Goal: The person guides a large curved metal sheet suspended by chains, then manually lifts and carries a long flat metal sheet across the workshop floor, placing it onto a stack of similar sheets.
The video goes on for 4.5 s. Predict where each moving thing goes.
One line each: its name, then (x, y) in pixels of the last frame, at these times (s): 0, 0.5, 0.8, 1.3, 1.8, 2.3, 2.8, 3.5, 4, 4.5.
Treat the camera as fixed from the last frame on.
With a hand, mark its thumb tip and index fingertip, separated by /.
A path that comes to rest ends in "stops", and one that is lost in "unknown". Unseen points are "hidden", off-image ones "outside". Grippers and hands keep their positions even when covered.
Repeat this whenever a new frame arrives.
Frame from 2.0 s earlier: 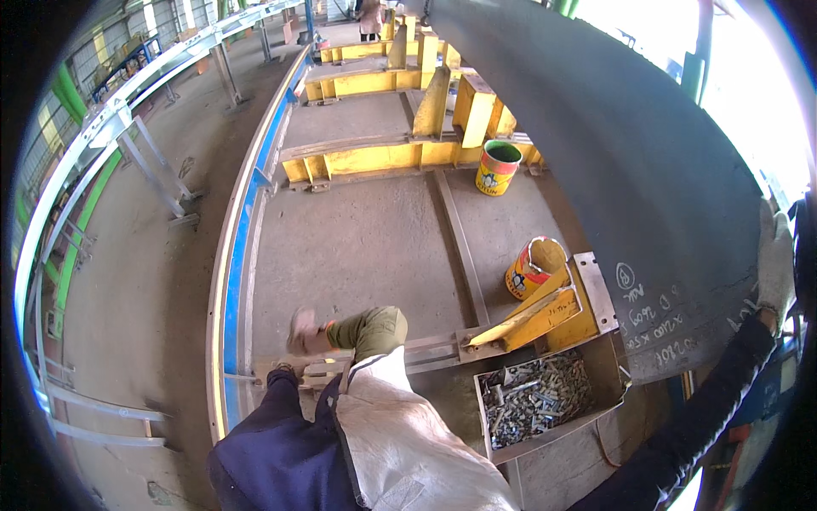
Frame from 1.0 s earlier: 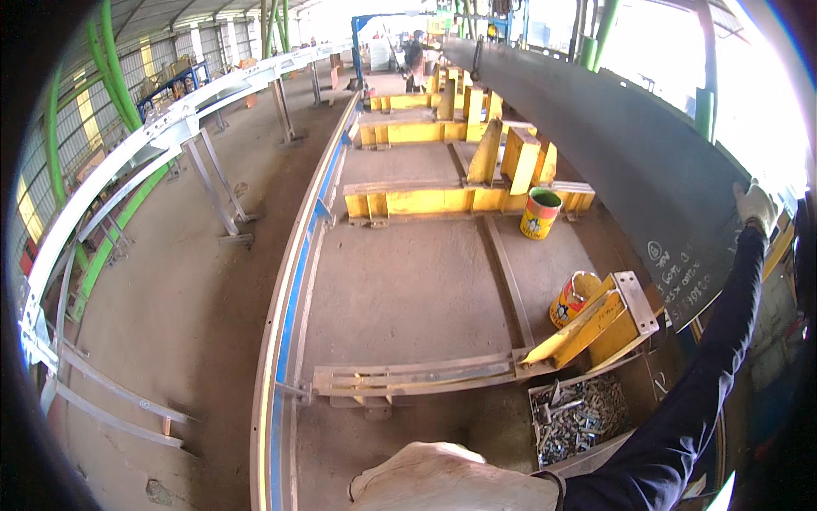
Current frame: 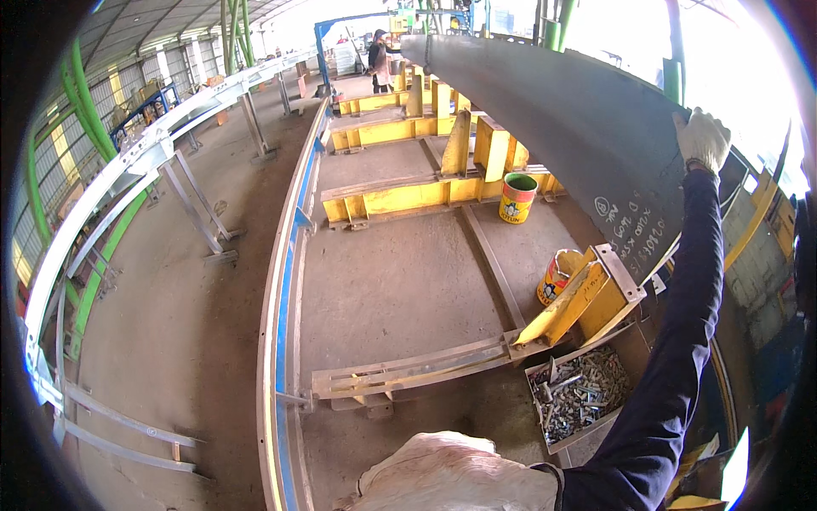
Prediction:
long dark steel beam: (562, 115) (551, 131) (579, 175) (609, 165) (591, 205) (566, 202) (502, 218) (472, 208) (440, 194) (470, 189)
left hand: (350, 484)/(351, 488) (329, 436)/(330, 440) (348, 328)/(344, 318) (686, 224)/(673, 153) (710, 125)/(669, 129) (603, 46)/(580, 65) (350, 48)/(368, 61) (322, 95)/(339, 101) (322, 101)/(339, 97) (380, 126)/(376, 122)
right hand: (679, 117)/(696, 119) (669, 114)/(691, 118) (653, 118)/(663, 121) (743, 160)/(756, 153) (709, 153)/(719, 146) (688, 141)/(704, 132) (646, 142)/(673, 137) (618, 131)/(625, 140) (626, 122)/(632, 130) (639, 130)/(645, 126)

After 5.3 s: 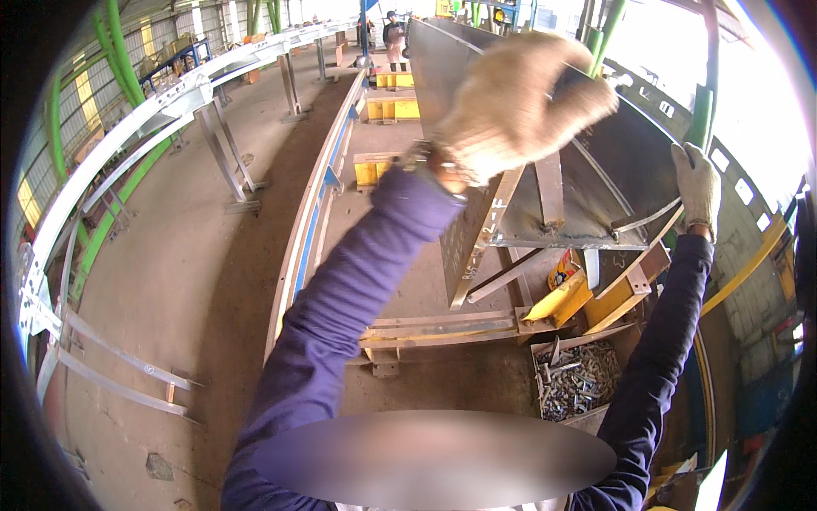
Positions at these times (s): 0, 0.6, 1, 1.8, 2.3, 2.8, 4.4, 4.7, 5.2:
long dark steel beam: (574, 166) (559, 159) (546, 147) (571, 154) (579, 165) (564, 138) (561, 152) (509, 121) (473, 113)
left hand: (595, 89)/(567, 77) (585, 62)/(542, 88) (564, 29)/(537, 76) (532, 24)/(504, 65) (516, 24)/(495, 63) (520, 41)/(500, 78) (489, 168)/(483, 148) (559, 212)/(549, 157) (481, 213)/(514, 162)
right hand: (677, 146)/(687, 144) (676, 139)/(687, 139) (674, 135)/(686, 137) (678, 139)/(682, 150) (677, 138)/(682, 151) (674, 140)/(680, 152) (653, 223)/(674, 212) (673, 235)/(705, 225) (674, 206)/(702, 206)

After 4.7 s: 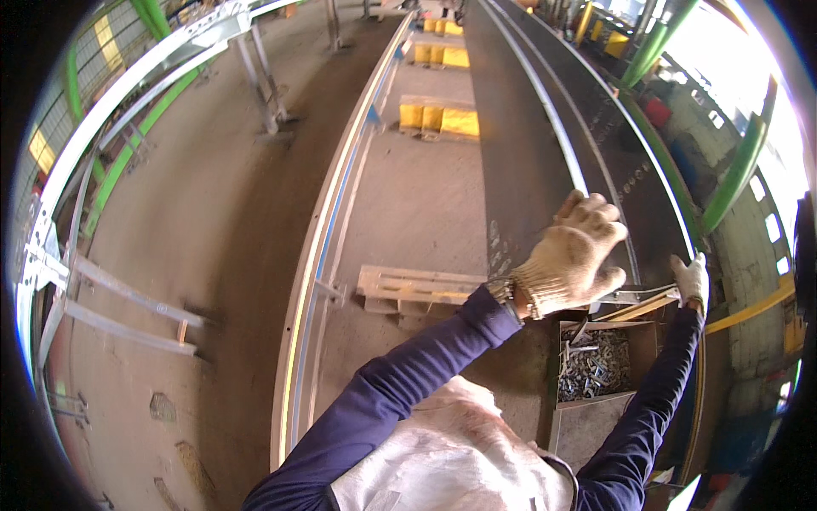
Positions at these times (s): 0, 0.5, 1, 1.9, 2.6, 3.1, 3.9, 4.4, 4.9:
long dark steel beam: (562, 141) (515, 111) (496, 61) (490, 45) (483, 28) (485, 28) (482, 13) (484, 22) (484, 31)
left hand: (617, 272)/(620, 229) (571, 274)/(596, 230) (314, 209)/(316, 218) (278, 178)/(278, 185) (308, 131)/(306, 136) (329, 85)/(327, 91) (363, 51)/(358, 57) (372, 33)/(370, 37) (418, 13)/(418, 15)
right hand: (674, 255)/(700, 251) (679, 229)/(700, 231) (505, 75)/(538, 76) (535, 68)/(553, 95) (512, 33)/(525, 55) (524, 40)/(537, 63) (495, 21)/(501, 32) (494, 25)/(495, 35) (490, 33)/(493, 41)

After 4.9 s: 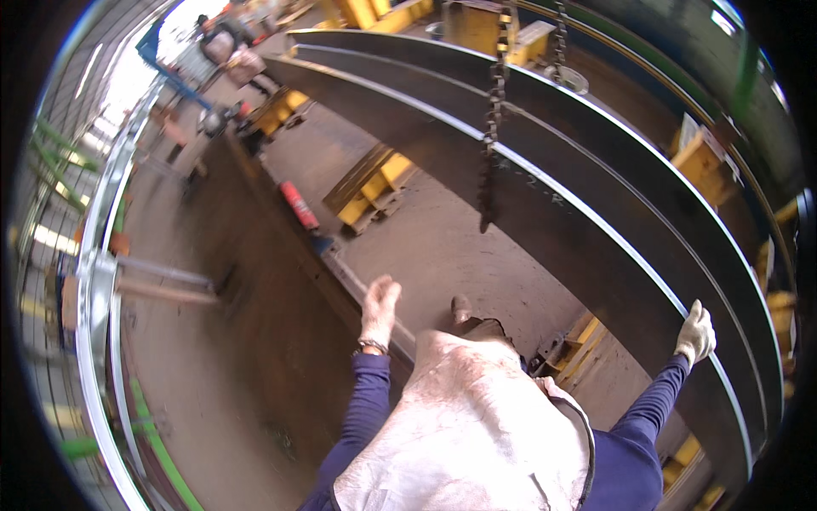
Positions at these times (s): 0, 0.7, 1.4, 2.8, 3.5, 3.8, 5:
long dark steel beam: (549, 172) (535, 156) (544, 179) (498, 142) (488, 123) (463, 105) (477, 107)
lifting chain with hook: (495, 109) (498, 73) (511, 72) (511, 90) (553, 95) (580, 86) (535, 72)
lifting chain with hook: (560, 41) (560, 41) (560, 41) (560, 41) (560, 41) (594, 39) (683, 122)
left hand: (395, 289)/(390, 281) (501, 155)/(495, 149) (507, 163)/(497, 166) (518, 168)/(506, 173) (526, 176)/(518, 182) (524, 172)/(515, 183) (520, 169)/(507, 179)
right hand: (699, 300)/(702, 310) (488, 360)/(494, 360) (476, 354)/(466, 359) (470, 365)/(461, 374) (571, 142)/(551, 151) (575, 93)/(566, 96) (687, 9)/(686, 9)

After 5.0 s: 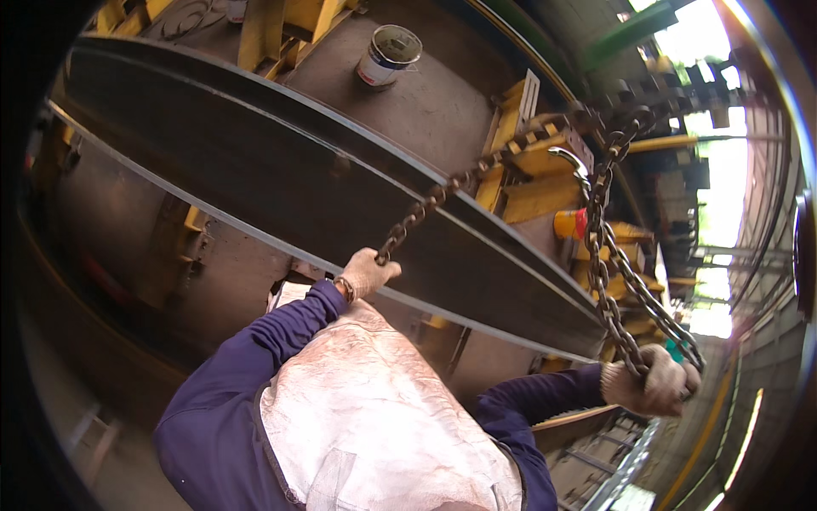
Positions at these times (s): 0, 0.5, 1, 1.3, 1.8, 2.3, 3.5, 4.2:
long dark steel beam: (345, 211) (370, 216) (367, 201) (384, 208) (353, 206) (339, 184) (359, 197) (359, 197)
lifting chain with hook: (460, 181) (453, 252) (480, 275) (392, 286) (462, 357) (481, 323) (419, 345) (419, 345)
lifting chain with hook: (613, 300) (505, 384) (472, 408) (481, 422) (492, 448) (515, 426) (478, 454) (368, 388)
left hand: (398, 267)/(381, 277) (385, 245)/(373, 256) (378, 255)/(366, 264) (370, 261)/(360, 266) (378, 286)/(360, 293) (367, 281)/(351, 288) (376, 362)/(389, 348) (314, 359)/(311, 353)
right hand: (684, 402)/(688, 384) (555, 409)/(546, 413) (440, 426)/(433, 435) (424, 389)/(419, 395) (419, 384)/(415, 386) (422, 374)/(420, 377) (393, 395)/(384, 397) (304, 509)/(299, 508)

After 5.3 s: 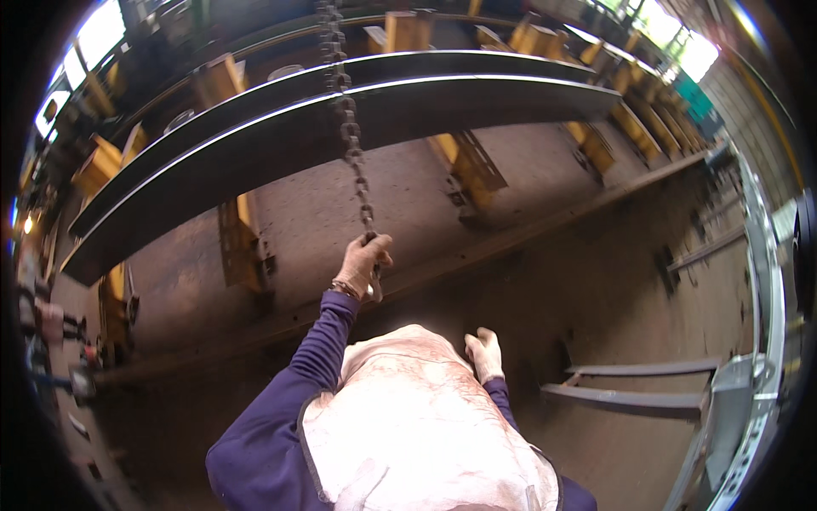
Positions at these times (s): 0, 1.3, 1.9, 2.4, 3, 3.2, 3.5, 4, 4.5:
lifting chain with hook: (352, 141) (374, 115) (360, 116) (378, 109) (355, 116) (375, 96) (388, 120) (362, 159) (378, 148)
left hand: (386, 237)/(385, 240) (322, 470)/(326, 474) (304, 445)/(309, 448) (314, 452)/(320, 455) (323, 456)/(328, 459) (320, 453)/(326, 456) (311, 443)/(316, 446) (319, 449)/(324, 454) (311, 445)/(316, 451)
right hand: (467, 340)/(476, 331) (406, 274)/(412, 275) (388, 263)/(394, 263) (410, 259)/(414, 255) (378, 258)/(385, 244) (402, 247)/(406, 242) (410, 246)/(415, 233) (374, 254)/(379, 253) (386, 243)/(393, 235)

